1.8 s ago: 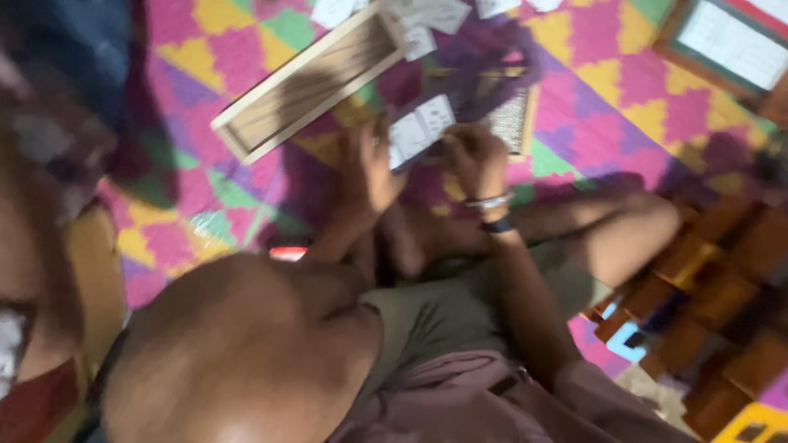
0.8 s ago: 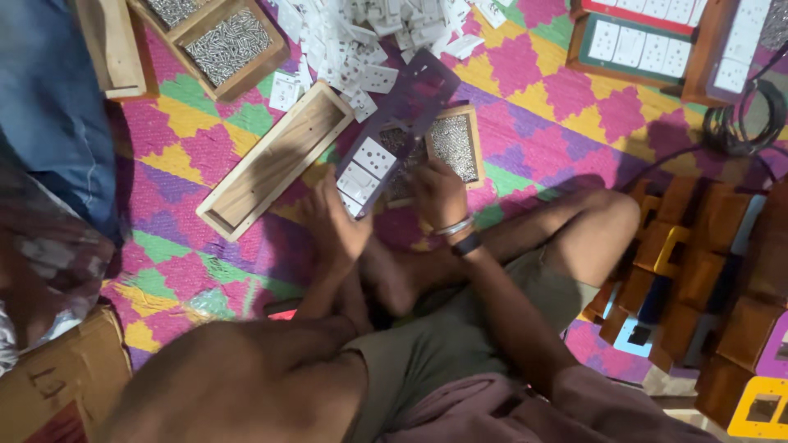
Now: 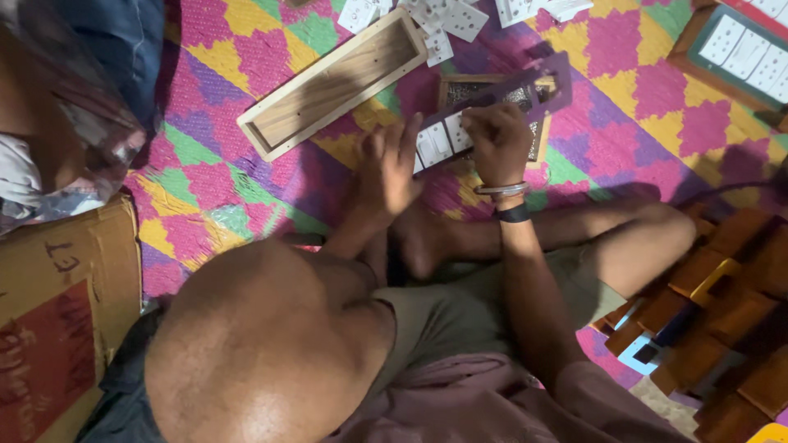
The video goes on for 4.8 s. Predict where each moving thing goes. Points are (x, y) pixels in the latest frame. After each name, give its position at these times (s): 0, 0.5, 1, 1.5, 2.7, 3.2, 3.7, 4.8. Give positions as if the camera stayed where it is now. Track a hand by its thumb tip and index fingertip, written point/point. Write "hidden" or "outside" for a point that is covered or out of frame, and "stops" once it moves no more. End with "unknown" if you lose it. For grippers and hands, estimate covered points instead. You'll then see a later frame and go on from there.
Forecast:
purple switchboard plate: (486, 114) (493, 113) (513, 113) (454, 121) (459, 120) (463, 123) (457, 119) (457, 121)
left hand: (428, 179)/(420, 108) (432, 174)/(417, 106) (445, 187)/(484, 151) (412, 159)/(444, 151) (415, 155)/(439, 120) (415, 161)/(439, 121) (410, 148)/(443, 134) (411, 142)/(447, 119)
right hand: (465, 118)/(467, 111) (490, 92)/(523, 101) (523, 106)/(525, 104) (505, 145)/(505, 123) (465, 139)/(463, 140) (465, 142)/(462, 143) (461, 138)/(465, 132) (463, 143)/(466, 137)

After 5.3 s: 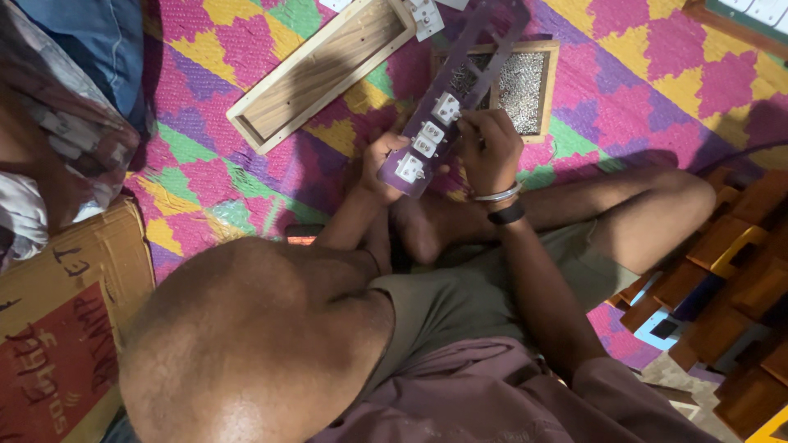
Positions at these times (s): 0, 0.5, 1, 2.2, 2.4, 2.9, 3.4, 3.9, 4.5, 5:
purple switchboard plate: (454, 96) (456, 98) (456, 95) (445, 86) (446, 88) (456, 95) (470, 103) stops
left hand: (408, 124)/(435, 85) (400, 133)/(441, 123) (396, 129)/(441, 123) (392, 126)/(440, 120) (392, 128)/(440, 116) (415, 131)/(447, 125) (424, 155)/(451, 107) (427, 152)/(454, 105) (432, 153)/(456, 103) (437, 156)/(462, 103)
right hand: (462, 118)/(464, 111) (458, 121)/(466, 115) (438, 128)/(473, 101) (511, 116)/(523, 79) (501, 119)/(496, 106) (508, 101)/(513, 101) (461, 114)/(465, 110) (459, 113)/(463, 108) (464, 117)/(471, 114) (462, 109)/(475, 111)

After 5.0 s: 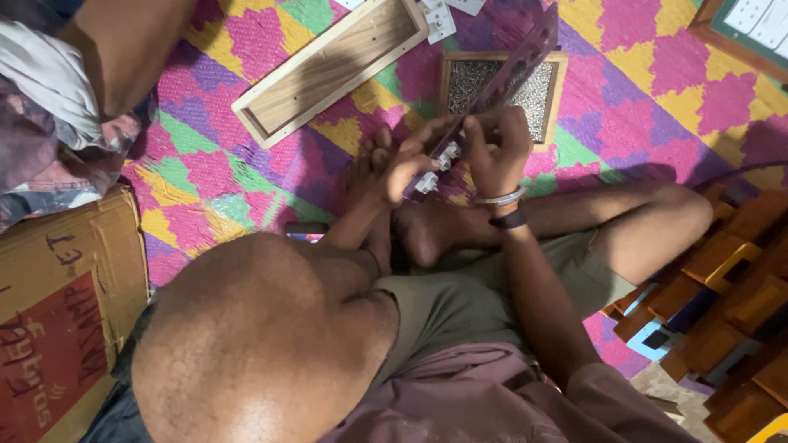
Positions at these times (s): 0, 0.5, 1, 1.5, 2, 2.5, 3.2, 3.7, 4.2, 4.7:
purple switchboard plate: (480, 106) (479, 105) (484, 110) (485, 108) (457, 88) (449, 90) (455, 89) (474, 110) (473, 89) (488, 120)
white socket module: hidden hidden hidden hidden outside outside outside outside (593, 73) (487, 124)
left hand: (442, 159)/(469, 108) (441, 157)/(468, 103) (445, 163)/(475, 109) (440, 163)/(470, 115) (386, 140)/(422, 126) (392, 144)/(429, 132) (403, 149)/(424, 114) (441, 172)/(451, 126) (418, 157)/(433, 105) (424, 167)/(449, 119)
right hand: (469, 115)/(482, 117) (466, 123)/(476, 119) (474, 113)/(491, 107) (527, 83)/(530, 80) unknown

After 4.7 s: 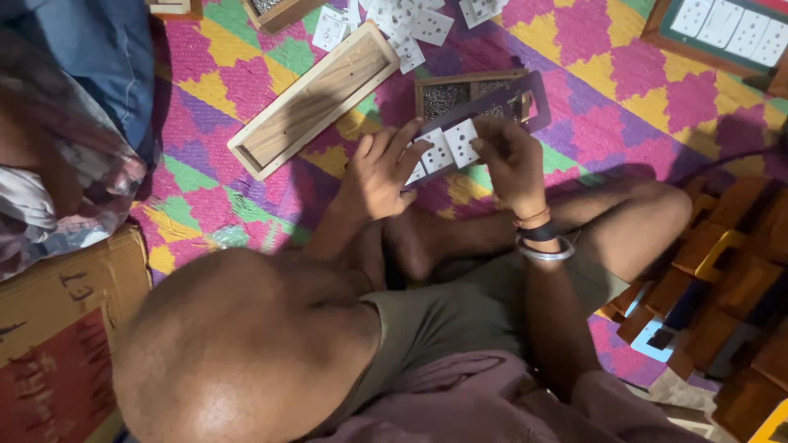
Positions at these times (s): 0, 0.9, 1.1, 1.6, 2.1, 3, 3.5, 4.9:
purple switchboard plate: (465, 139) (458, 139) (458, 136) (464, 138) (411, 139) (412, 139) (410, 141) (418, 139)
white socket module: (464, 143) (455, 141) (455, 139) (461, 140) (412, 139) (414, 138) (416, 140) (422, 135)
left hand: (411, 188)/(427, 141) (411, 194)/(421, 153) (406, 184)/(419, 148) (405, 188)/(420, 148) (406, 176)/(389, 110) (413, 177)/(393, 111) stops
right hand: (475, 144)/(477, 126) outside (676, 431)/(668, 386) (547, 115)/(567, 95) (513, 114)/(510, 111) (472, 156)/(482, 164) (451, 179)/(452, 175) (436, 155)/(442, 151)

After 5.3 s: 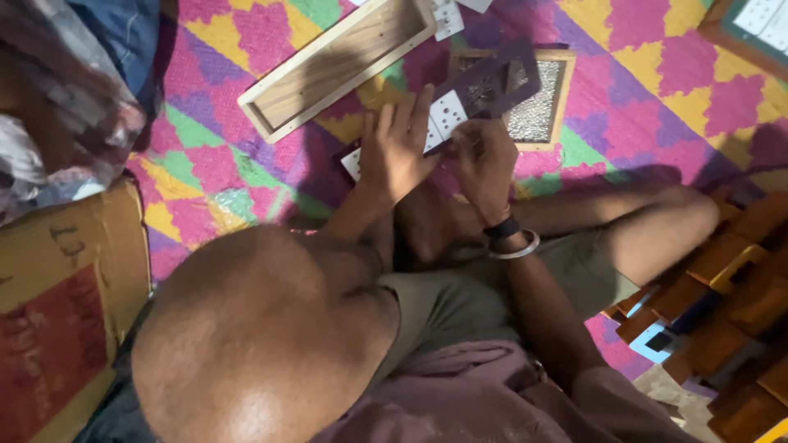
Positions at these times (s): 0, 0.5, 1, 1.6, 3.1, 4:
purple switchboard plate: (443, 116) (419, 97) (435, 114) (449, 129) (449, 122) (456, 120)
white socket module: (448, 113) (424, 92) (439, 111) (456, 129) (456, 113) (463, 116)
left hand: (434, 158)/(428, 85) (423, 139)/(391, 66) (428, 157)/(416, 81) (432, 154)/(441, 91) (426, 123)/(467, 116) (433, 126)/(458, 91)
right hand: (457, 132)/(465, 128) (464, 125)/(471, 100) (483, 122)/(481, 114) (461, 113)/(462, 107) (507, 117)/(508, 120) (477, 121)/(475, 122)

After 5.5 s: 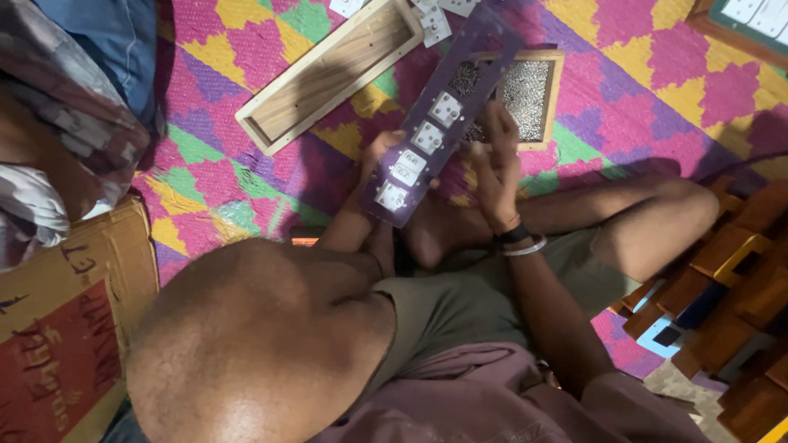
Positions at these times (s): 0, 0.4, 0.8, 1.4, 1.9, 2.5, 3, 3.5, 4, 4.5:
purple switchboard plate: (442, 117) (443, 121) (448, 129) (447, 129) (447, 130) (449, 131) (447, 129) (448, 128) (448, 129) (441, 122)
white socket module: (446, 110) (447, 115) (454, 124) (453, 124) (453, 125) (455, 127) (451, 124) (453, 123) (453, 124) (446, 116)
left hand: (404, 124)/(441, 131) (412, 123)/(453, 133) (425, 131)/(465, 125) (420, 129)/(462, 118) (420, 136)/(463, 148) (418, 139)/(460, 123) (416, 134)/(462, 144) (414, 134)/(454, 150) (413, 137)/(455, 150) (406, 125)/(448, 131)
right hand: (472, 144)/(485, 103) (462, 144)/(466, 120) (469, 135)/(477, 133) (466, 136)/(476, 133) (469, 140)/(471, 130) (466, 141)/(474, 135) (464, 142)/(473, 122) (463, 136)/(470, 128) (453, 135)/(481, 119) (454, 147)/(471, 109)

